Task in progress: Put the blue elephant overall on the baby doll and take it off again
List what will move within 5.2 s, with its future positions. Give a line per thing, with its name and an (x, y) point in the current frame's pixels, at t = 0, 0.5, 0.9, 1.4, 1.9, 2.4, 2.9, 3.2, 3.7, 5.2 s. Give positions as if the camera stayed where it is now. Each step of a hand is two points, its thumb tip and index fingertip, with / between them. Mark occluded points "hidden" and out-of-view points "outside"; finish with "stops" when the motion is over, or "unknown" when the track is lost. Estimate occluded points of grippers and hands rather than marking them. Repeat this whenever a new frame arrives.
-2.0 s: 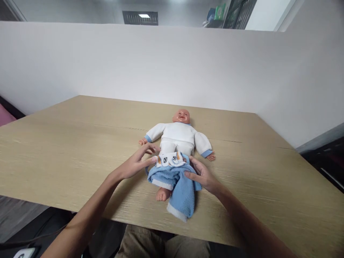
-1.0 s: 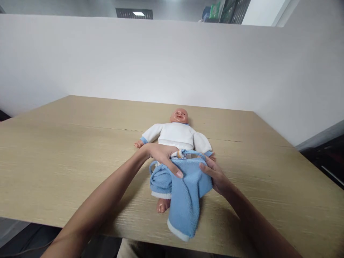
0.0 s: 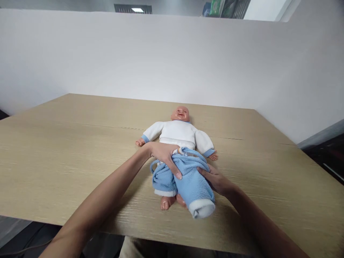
blue elephant overall: (182, 178) (183, 178) (182, 175) (181, 174) (182, 194) (187, 198) (185, 196) (185, 186) (179, 185) (174, 162)
left hand: (176, 181)/(192, 170) (173, 182)/(188, 176) (181, 171)/(188, 170) (180, 179)/(194, 170) (181, 198)/(183, 189) (183, 193)/(184, 175) (180, 196)/(185, 176) (183, 195)/(187, 172) (167, 180)/(168, 169) (160, 140)/(164, 144)
right hand: (195, 168)/(188, 167) (206, 180)/(189, 170) (212, 188)/(200, 189) (196, 166)/(191, 159) (182, 205)/(187, 195) (197, 205)/(199, 196) (188, 204)/(192, 190) (195, 191)/(201, 177) (196, 181)/(199, 178) (195, 147)/(191, 147)

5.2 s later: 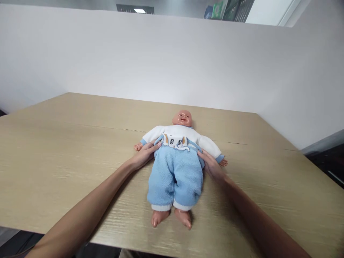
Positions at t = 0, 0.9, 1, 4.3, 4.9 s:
left hand: (162, 143)/(166, 147) (160, 147)/(161, 149) (161, 147)/(162, 148) (159, 139)/(161, 139) (161, 136)/(161, 139)
right hand: (198, 151)/(194, 151) (199, 153)/(195, 148) (201, 152)/(200, 155) (199, 148)/(197, 149) (205, 147)/(204, 150)

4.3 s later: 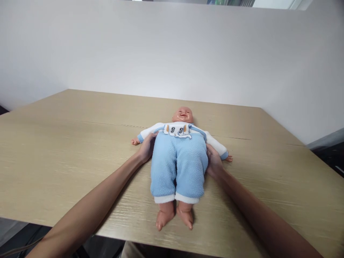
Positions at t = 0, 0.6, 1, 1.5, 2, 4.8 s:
left hand: (161, 135)/(163, 135) (163, 131)/(163, 135) (158, 129)/(160, 128) (157, 129)/(159, 128) (160, 136)/(163, 132) unknown
right hand: (202, 144)/(200, 145) (208, 142)/(207, 145) (201, 126)/(202, 132) (160, 133)/(157, 132) (166, 121)/(162, 115) (181, 126)/(178, 124)

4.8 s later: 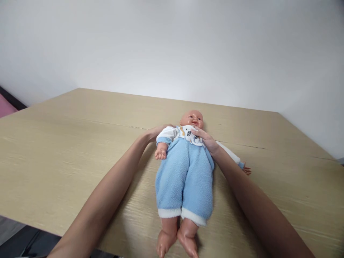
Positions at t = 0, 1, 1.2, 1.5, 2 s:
right hand: (190, 131)/(186, 128) (188, 136)/(195, 140) (188, 137)/(195, 138) (206, 144)/(210, 138) (234, 170)/(237, 156)

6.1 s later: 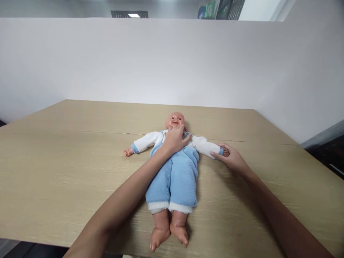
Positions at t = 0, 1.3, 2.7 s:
left hand: (191, 135)/(188, 132) (155, 148)/(156, 150) (157, 138)/(157, 139)
right hand: (212, 153)/(214, 147) (194, 148)/(194, 147) (210, 157)/(215, 149)

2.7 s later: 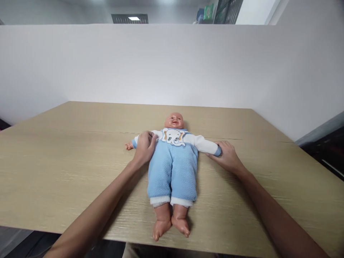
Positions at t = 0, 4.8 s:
right hand: (208, 155)/(213, 146) (190, 159)/(190, 156)

